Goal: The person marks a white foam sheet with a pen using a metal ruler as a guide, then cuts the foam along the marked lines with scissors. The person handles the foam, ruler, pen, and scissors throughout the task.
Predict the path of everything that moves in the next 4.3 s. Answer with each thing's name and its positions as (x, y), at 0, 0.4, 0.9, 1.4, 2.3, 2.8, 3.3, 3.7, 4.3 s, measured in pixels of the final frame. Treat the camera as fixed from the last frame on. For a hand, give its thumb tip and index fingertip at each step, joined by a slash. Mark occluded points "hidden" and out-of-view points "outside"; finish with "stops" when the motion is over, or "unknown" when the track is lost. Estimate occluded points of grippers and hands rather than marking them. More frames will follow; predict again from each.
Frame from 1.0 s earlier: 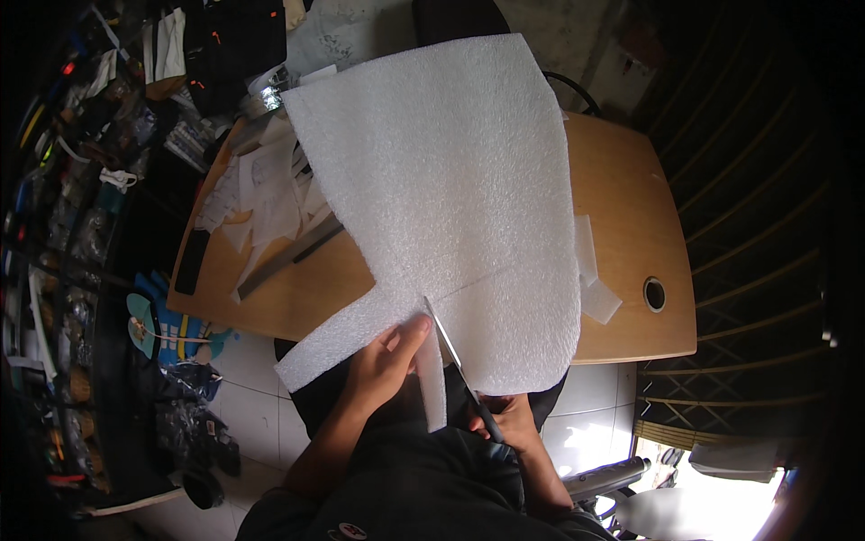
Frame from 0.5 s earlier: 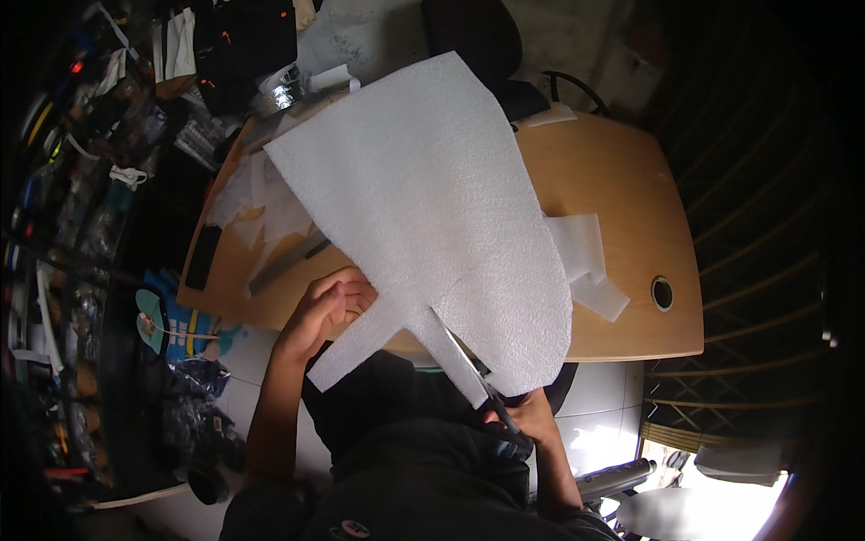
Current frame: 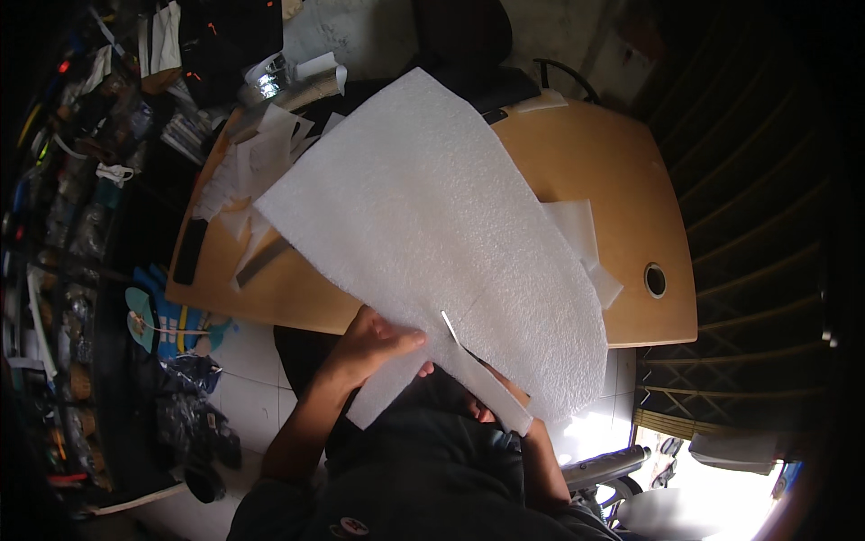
large white foam sheet: (426, 243) (388, 251) (403, 273) (403, 266) (397, 270) (394, 274) (388, 274) (381, 276) (374, 277)
black-handled scissors: (476, 368) (479, 375) (486, 371) (483, 369) (483, 360) (474, 354) (468, 350) (463, 339) (464, 301)
left hand: (420, 338)/(426, 330) (435, 333)/(442, 334) (451, 349)/(457, 346) (453, 343)/(457, 344) (459, 360)/(456, 352) (443, 367)/(447, 352) (437, 356)/(442, 356) (430, 359)/(438, 367) (434, 355)/(450, 351)
right hand: (469, 423)/(468, 383) (473, 418)/(469, 375) (474, 425)/(468, 378) (472, 424)/(467, 384) (467, 408)/(475, 390) (458, 395)/(474, 360) (451, 393)/(461, 370) (446, 381)/(462, 374) (447, 350)/(456, 342)

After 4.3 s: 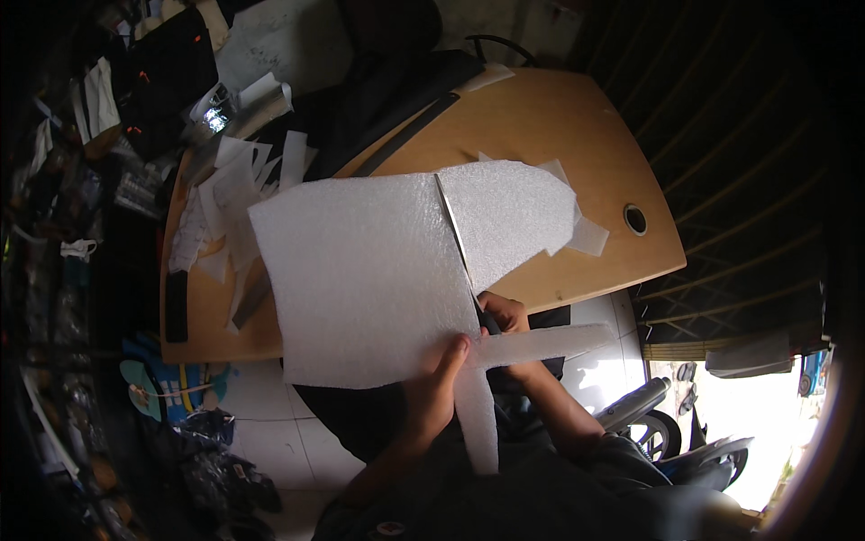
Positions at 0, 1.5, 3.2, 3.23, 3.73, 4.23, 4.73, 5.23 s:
large white foam sheet: (378, 281) (399, 224) (401, 201) (414, 201) (457, 209) (473, 215) (480, 205) (470, 216)
black-handled scissors: (472, 281) (510, 262) (470, 330) (473, 329) (479, 337) (476, 343) (478, 339) (475, 332)
left hand: (458, 341)/(469, 333) (413, 295)/(420, 304) (445, 297)/(436, 311) (446, 298)/(437, 312) (419, 299)/(414, 291) (424, 293)/(414, 309) (432, 291)/(425, 307) (434, 285)/(426, 309)
right hand: (470, 332)/(472, 324) (473, 304)/(478, 294) (475, 384)/(469, 364) (478, 384)/(469, 363) (494, 382)/(481, 362) (494, 389)/(476, 368) (471, 382)/(480, 370) (474, 378)/(486, 366)

